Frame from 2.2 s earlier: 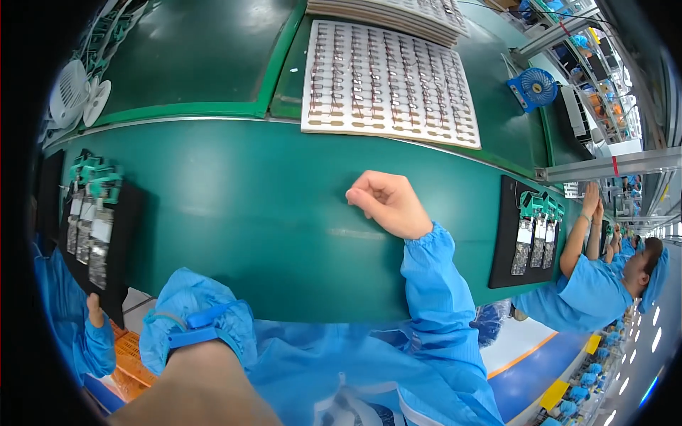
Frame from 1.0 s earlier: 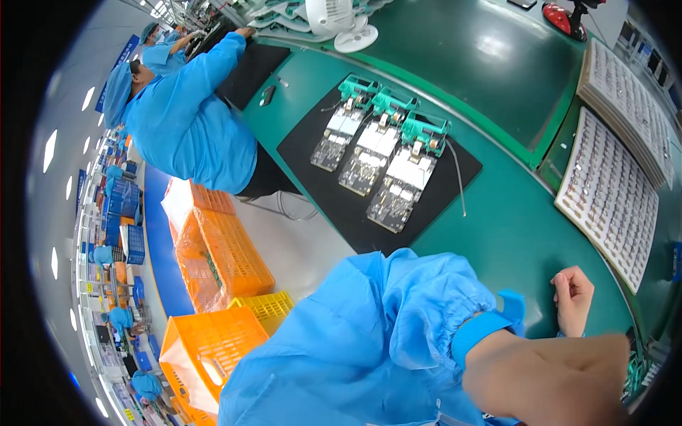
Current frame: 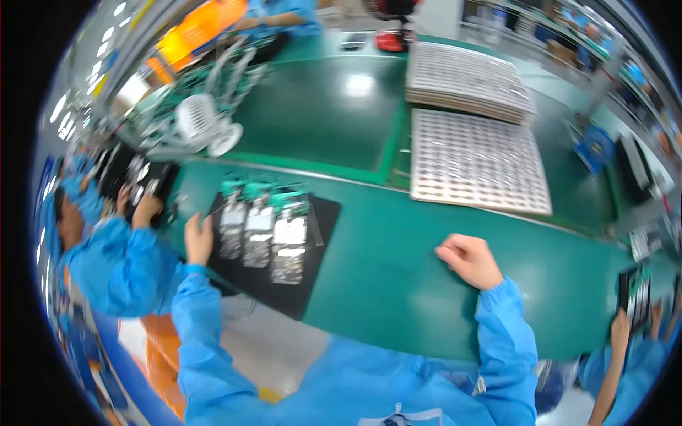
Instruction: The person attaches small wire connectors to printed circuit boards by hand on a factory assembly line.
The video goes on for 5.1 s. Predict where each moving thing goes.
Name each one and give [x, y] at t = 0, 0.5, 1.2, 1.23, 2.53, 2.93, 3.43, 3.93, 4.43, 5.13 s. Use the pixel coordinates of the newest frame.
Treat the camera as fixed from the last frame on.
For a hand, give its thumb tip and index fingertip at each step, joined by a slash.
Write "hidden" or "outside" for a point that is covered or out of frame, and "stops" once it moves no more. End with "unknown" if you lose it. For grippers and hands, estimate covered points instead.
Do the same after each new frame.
black mat with three circuit boards: [269, 243] [282, 241] [340, 277] [342, 277] [340, 270] stops
small wire connectors: hidden hidden hidden hidden [369, 261] [367, 245] [376, 238] [396, 252] [368, 248] [340, 215]
left hand: [206, 219]/[198, 213] [209, 226]/[209, 222] [249, 246]/[251, 222] [249, 246]/[252, 222] [355, 239]/[364, 233] [360, 226]/[364, 219] [368, 223]/[372, 216] [368, 240]/[387, 225] [342, 264]/[360, 235] [336, 205]/[336, 199]
right hand: [437, 253]/[441, 255] [550, 186]/[553, 186] [504, 154]/[511, 155] [504, 153]/[511, 153] [377, 263]/[376, 267] [372, 247]/[370, 254] [383, 246]/[385, 251] [401, 254]/[401, 258] [374, 252]/[372, 248] [342, 229]/[349, 231]

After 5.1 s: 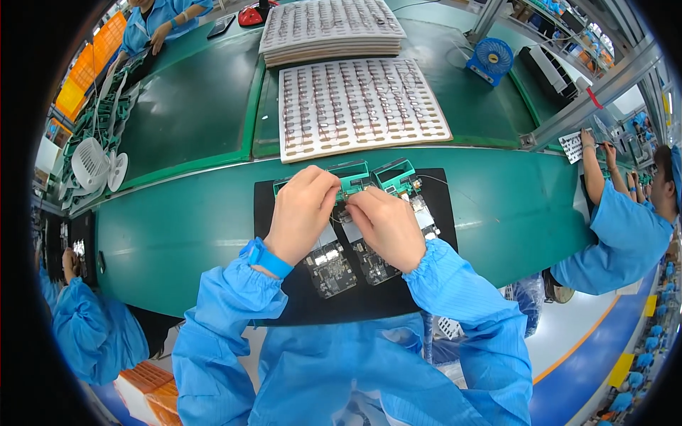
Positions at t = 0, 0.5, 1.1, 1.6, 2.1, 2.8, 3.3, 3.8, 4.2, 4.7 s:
small wire connectors: [343, 198] [351, 202] [316, 226] [294, 227] [289, 209] [287, 207] [291, 203] stops
left hand: [334, 190]/[334, 184] [322, 209]/[336, 186] [310, 234]/[312, 223] [285, 229]/[291, 223] [281, 209]/[283, 201] [268, 229]/[285, 207] [273, 225]/[286, 203] [274, 218]/[284, 201] [273, 214]/[281, 202] [277, 217]/[284, 208]
right hand: [351, 209]/[357, 208] [356, 210]/[360, 201] [324, 229]/[327, 221] [304, 231]/[302, 223] [303, 222]/[302, 215] [327, 239]/[321, 228] [391, 202]/[395, 202] [395, 187]/[401, 190] [351, 202]/[352, 203] [346, 194]/[350, 194]

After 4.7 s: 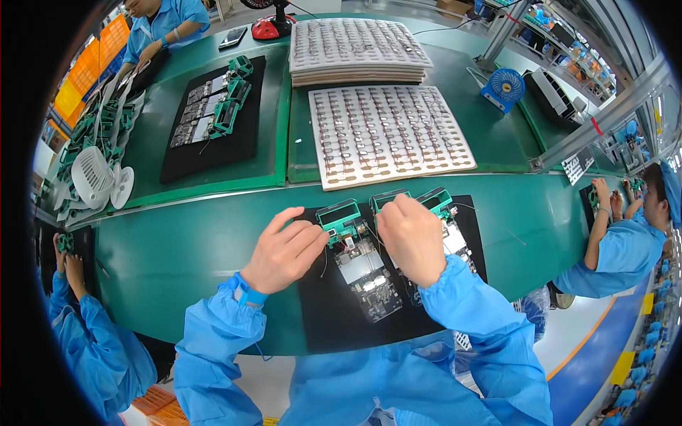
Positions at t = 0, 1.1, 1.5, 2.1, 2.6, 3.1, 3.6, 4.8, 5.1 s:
black mat with three circuit boards: [392, 273] [392, 273] [399, 268] [504, 247] [546, 226] stops
black mat with three circuit boards: [215, 117] [215, 117] [215, 117] [215, 117] [215, 117] [215, 117] [224, 122] [408, 262] [408, 262]
circuit board with green housing: [216, 84] [216, 84] [216, 84] [216, 84] [216, 84] [216, 84] [219, 88] [371, 276] [370, 272]
circuit board with green housing: [202, 129] [202, 129] [202, 129] [202, 129] [202, 129] [202, 129] [218, 131] [445, 252] [446, 252]
left hand: [316, 245]/[324, 236] [330, 288]/[328, 285] [304, 284]/[296, 263] [421, 278]/[414, 244] [489, 250]/[489, 219] [170, 189]/[157, 181] [182, 178]/[178, 182] [340, 325]/[346, 309] [347, 254]/[346, 213]
right hand: [386, 222]/[391, 223] [551, 307]/[551, 310] [518, 305]/[527, 297] [535, 298]/[531, 302] [479, 300]/[484, 301] [445, 300]/[450, 301] [443, 297]/[450, 303] [489, 239]/[494, 228] [438, 230]/[435, 188]

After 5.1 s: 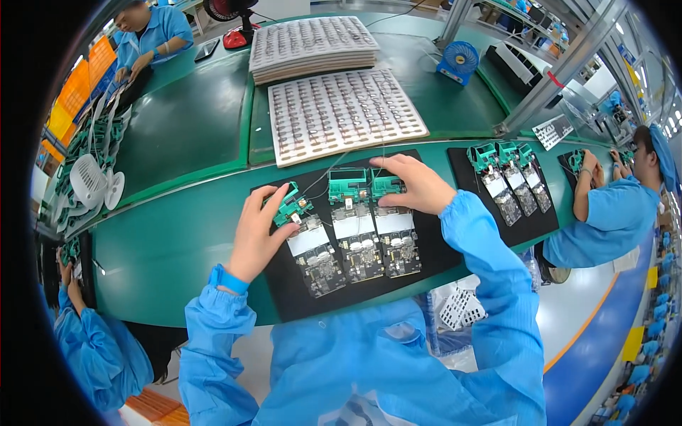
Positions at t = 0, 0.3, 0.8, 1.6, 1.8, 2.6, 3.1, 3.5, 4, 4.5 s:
circuit board with green housing: [395, 224] [409, 217] [408, 211] stops
small wire connectors: hidden hidden hidden hidden [405, 116] [406, 143] [402, 250] [397, 202] [393, 201] [401, 217]
left hand: [291, 228]/[285, 189] [286, 222]/[288, 184] [340, 213]/[346, 172] [348, 220]/[347, 179] [350, 218]/[348, 178] [354, 208]/[355, 170] [388, 243]/[394, 234] [389, 197]/[392, 188] [384, 191]/[385, 186] [378, 211]/[391, 185]
right hand: [384, 201]/[375, 159] [397, 199]/[376, 167] [395, 122]/[407, 123] [403, 124]/[405, 116] [404, 123]/[409, 113] [418, 142]/[411, 143] [420, 251]/[416, 244] [407, 214]/[407, 212] [402, 202]/[402, 200] [412, 213]/[404, 217]

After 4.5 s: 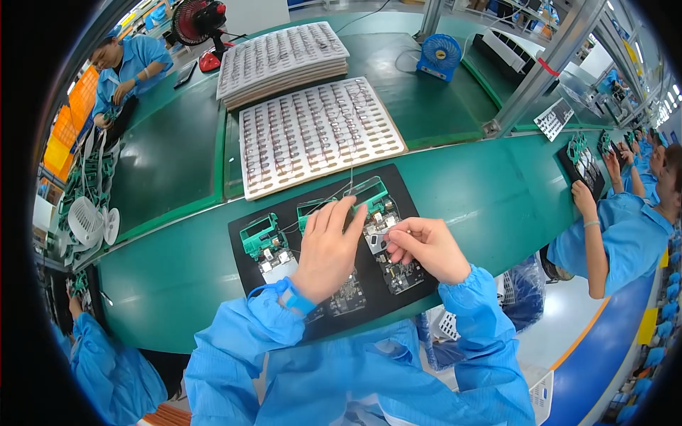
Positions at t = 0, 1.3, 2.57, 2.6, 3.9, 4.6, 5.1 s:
small wire connectors: [379, 241] [319, 237] [261, 251] [261, 251] [257, 248] [254, 245] [259, 244]
left hand: [354, 236]/[363, 209] [304, 245]/[310, 228] [252, 247]/[250, 242] [253, 248]/[250, 242] [251, 265]/[252, 244] [241, 257]/[242, 243] [250, 254]/[251, 247]
right hand: [390, 236]/[383, 239] [328, 245]/[333, 246] [271, 257]/[272, 255] [272, 257]/[272, 256] [368, 216]/[368, 221] [320, 225]/[321, 231] [314, 220]/[320, 224]

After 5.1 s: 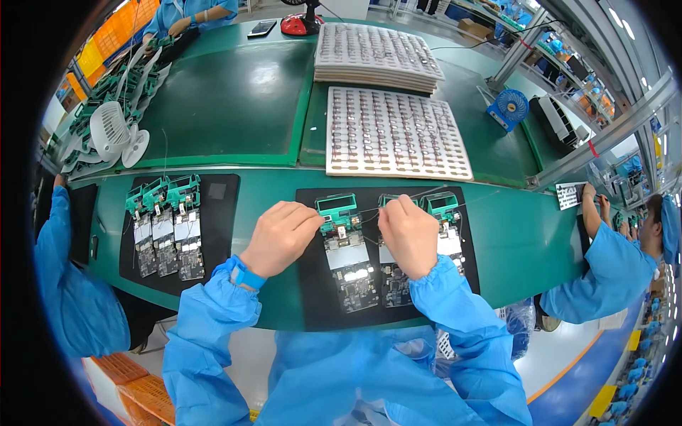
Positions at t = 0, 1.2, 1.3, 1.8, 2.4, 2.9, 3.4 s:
black mat with three circuit boards: [386, 256] [386, 256] [384, 252] [502, 251] [528, 248] [537, 241] [537, 241]
black mat with three circuit boards: [177, 234] [177, 234] [177, 234] [177, 234] [177, 234] [183, 236] [245, 274]
circuit board with green housing: [347, 256] [347, 256] [347, 256] [495, 243] [525, 244] [528, 238] [528, 238]
circuit board with green housing: [450, 241] [450, 241] [450, 241] [550, 249] [558, 253] [564, 246] [564, 246]
left hand: [310, 227]/[318, 220] [270, 260]/[270, 236] [272, 257]/[274, 235] [463, 252]/[454, 228] [179, 232]/[175, 218] [115, 248]/[120, 261] [160, 304]/[155, 290]
right hand: [385, 213]/[391, 218] [469, 339]/[469, 335] [455, 332]/[457, 333] [486, 319]/[486, 314] [506, 291]/[514, 296] [387, 299]/[391, 294] [370, 305]/[374, 302]

